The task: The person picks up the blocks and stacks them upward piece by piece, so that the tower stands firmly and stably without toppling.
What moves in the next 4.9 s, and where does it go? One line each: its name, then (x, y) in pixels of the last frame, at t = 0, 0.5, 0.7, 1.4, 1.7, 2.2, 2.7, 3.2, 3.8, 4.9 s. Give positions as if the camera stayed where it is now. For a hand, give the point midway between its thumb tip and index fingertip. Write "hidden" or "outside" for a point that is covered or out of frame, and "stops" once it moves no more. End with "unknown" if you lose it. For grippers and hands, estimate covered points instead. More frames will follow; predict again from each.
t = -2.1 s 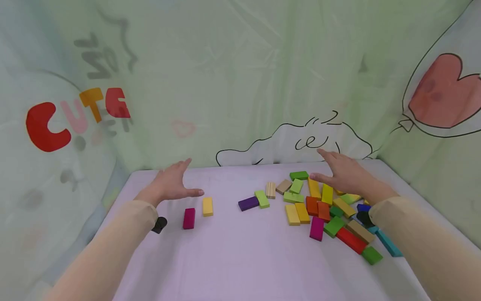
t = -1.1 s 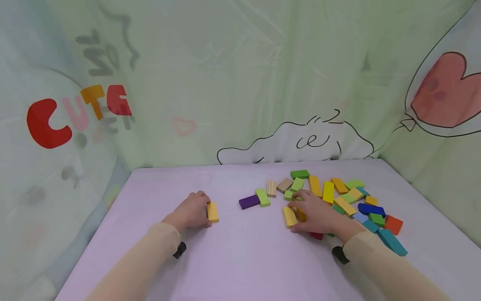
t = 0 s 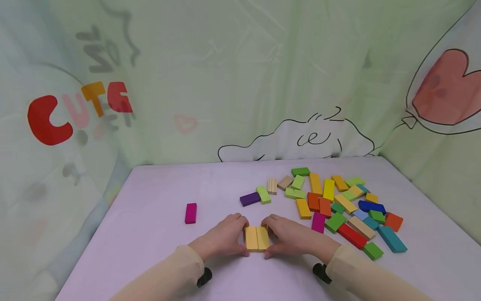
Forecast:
magenta block: (191, 212) (191, 212) (191, 212) (191, 212) (192, 215) (231, 237) (240, 238) stops
golden yellow block: (303, 208) (303, 208) (303, 208) (303, 208) (303, 208) (279, 234) (274, 236) stops
dark purple block: (250, 199) (250, 199) (250, 199) (250, 199) (250, 199) (250, 199) (250, 199) (250, 199) (250, 199) (249, 210)
left hand: (260, 241) (260, 241) (259, 239) (210, 212) (206, 219) (244, 239) (257, 240) (259, 240) (257, 241) (252, 239)
right hand: (273, 241) (273, 241) (273, 239) (311, 207) (313, 212) (289, 239) (281, 240) (276, 241) (277, 241) (264, 209)

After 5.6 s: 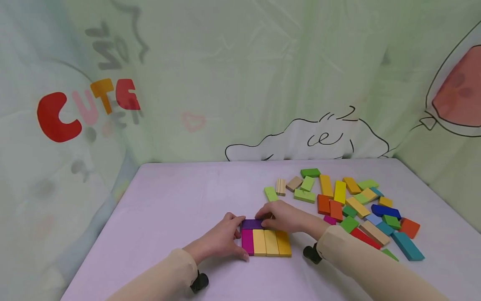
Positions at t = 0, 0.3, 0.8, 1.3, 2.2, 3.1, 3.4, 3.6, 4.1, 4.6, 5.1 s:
light green block: (271, 193) (271, 193) (271, 194) (271, 200) (277, 223) stops
light green block with markings: (304, 196) (304, 196) (304, 196) (304, 196) (304, 196) (304, 196) (304, 196) (303, 196) (295, 218) (298, 216) (266, 262)
right hand: (269, 223) (272, 215) (286, 205) (287, 205) (296, 225) (294, 223) (314, 196) (321, 198) (313, 220) (317, 219) (288, 264)

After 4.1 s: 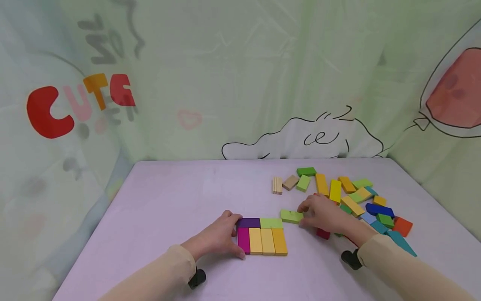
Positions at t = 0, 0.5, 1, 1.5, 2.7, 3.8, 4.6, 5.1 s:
light green block with markings: (292, 217) (295, 215) (263, 260) (254, 260) stops
magenta block: (323, 233) (323, 233) (323, 233) (323, 233) hidden (315, 242) (283, 261) (277, 260)
right hand: (309, 218) (313, 218) (284, 262) (275, 263) (302, 236) (336, 245) (305, 265) (299, 264)

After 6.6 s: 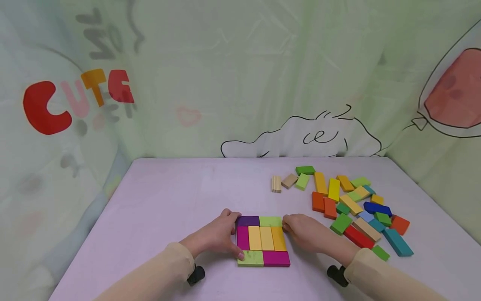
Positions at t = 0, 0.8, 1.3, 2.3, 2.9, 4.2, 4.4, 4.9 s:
light green block: (302, 181) (302, 181) (302, 181) (295, 209) (271, 220) (249, 236) stops
right hand: (294, 232) (294, 234) (312, 189) (307, 212) (284, 221) (262, 236) (267, 227) (321, 205)

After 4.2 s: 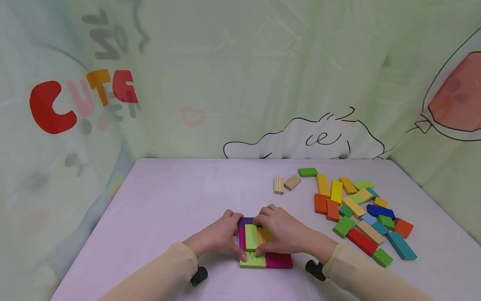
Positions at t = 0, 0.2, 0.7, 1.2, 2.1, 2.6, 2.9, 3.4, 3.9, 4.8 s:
red-orange block: (321, 203) (321, 203) (320, 204) (314, 210) (308, 211) (279, 236) (276, 237) stops
right hand: (265, 237) (269, 229) (323, 207) (323, 212) (319, 216) (294, 237) (290, 239) (290, 240) (290, 240) (326, 198)

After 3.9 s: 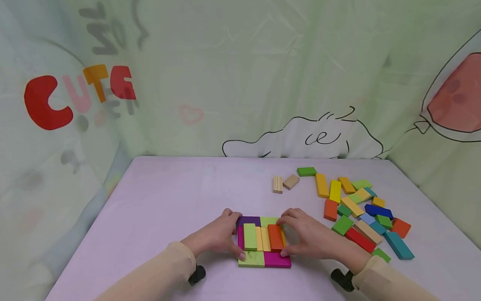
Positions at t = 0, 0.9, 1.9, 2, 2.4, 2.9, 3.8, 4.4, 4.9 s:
long golden yellow block: (322, 185) (321, 183) (307, 207) (306, 207) (301, 205) (266, 225) (262, 227) stops
right hand: (289, 240) (325, 197) (331, 214) (331, 213) (325, 211) (293, 227) (289, 230) (288, 231) (325, 191)

